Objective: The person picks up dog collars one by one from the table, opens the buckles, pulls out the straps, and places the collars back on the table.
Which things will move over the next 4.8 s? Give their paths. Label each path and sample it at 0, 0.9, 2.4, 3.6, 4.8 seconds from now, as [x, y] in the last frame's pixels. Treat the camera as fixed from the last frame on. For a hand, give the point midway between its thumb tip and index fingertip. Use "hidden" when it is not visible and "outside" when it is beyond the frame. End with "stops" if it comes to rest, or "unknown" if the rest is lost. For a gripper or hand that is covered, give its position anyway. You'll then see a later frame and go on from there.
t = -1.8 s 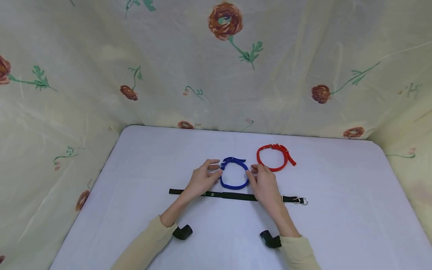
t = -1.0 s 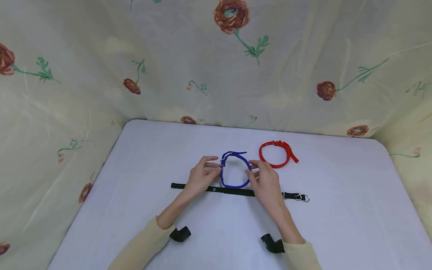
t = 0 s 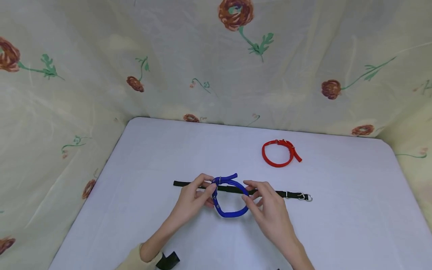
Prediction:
blue dog collar: [231, 197] [228, 209] [235, 215] stops
left hand: [225, 180] [229, 195] [235, 200] stops
right hand: [249, 187] [243, 194] [236, 201] stops

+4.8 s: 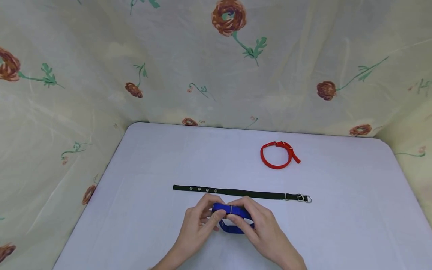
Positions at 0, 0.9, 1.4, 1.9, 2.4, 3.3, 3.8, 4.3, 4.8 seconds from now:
blue dog collar: [234, 218] [235, 218] [236, 217] [224, 217] stops
left hand: [232, 201] [222, 193] [231, 200] [230, 201] [236, 208] [239, 212] [239, 210] [237, 208] [236, 206]

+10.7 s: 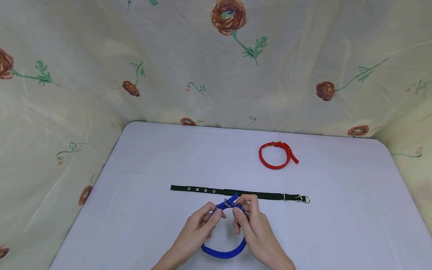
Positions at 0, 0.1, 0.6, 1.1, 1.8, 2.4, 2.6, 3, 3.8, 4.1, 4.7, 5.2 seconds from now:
blue dog collar: [224, 229] [224, 229] [223, 229] [222, 231] [223, 230] [226, 229] [228, 228] [225, 228] [223, 233] [227, 238] [235, 213] [239, 203]
left hand: [232, 206] [232, 206] [230, 204] [227, 207] [229, 205] [225, 207] [227, 207] [229, 204] [224, 200] [208, 195] [175, 184] [183, 190]
right hand: [242, 199] [242, 200] [239, 201] [240, 201] [240, 201] [247, 198] [250, 196] [246, 198] [249, 197] [261, 193] [300, 178] [313, 185]

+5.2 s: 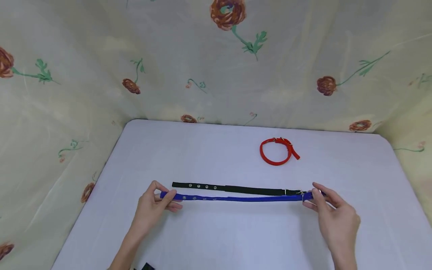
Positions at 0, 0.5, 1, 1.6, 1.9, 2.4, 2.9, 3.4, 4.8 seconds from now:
left hand: [185, 186] [188, 195] [189, 190] [190, 187] [190, 187] [189, 187] [190, 186] [204, 175] [269, 146]
right hand: [314, 181] [313, 192] [311, 195] [310, 194] [311, 194] [312, 195] [317, 195] [317, 185] [295, 154]

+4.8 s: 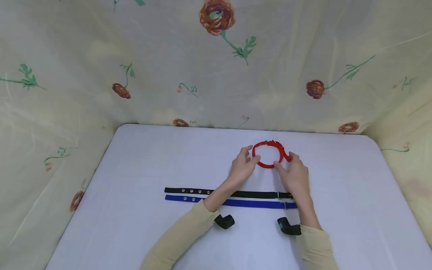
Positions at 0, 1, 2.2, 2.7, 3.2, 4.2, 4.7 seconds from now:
red dog collar: [269, 154] [266, 157] [242, 191] [233, 204] [230, 210] [229, 215] [232, 214]
left hand: [261, 149] [256, 155] [237, 192] [232, 192] [231, 195] [231, 202] [231, 201]
right hand: [287, 156] [281, 160] [261, 185] [251, 194] [247, 199] [233, 201] [232, 202]

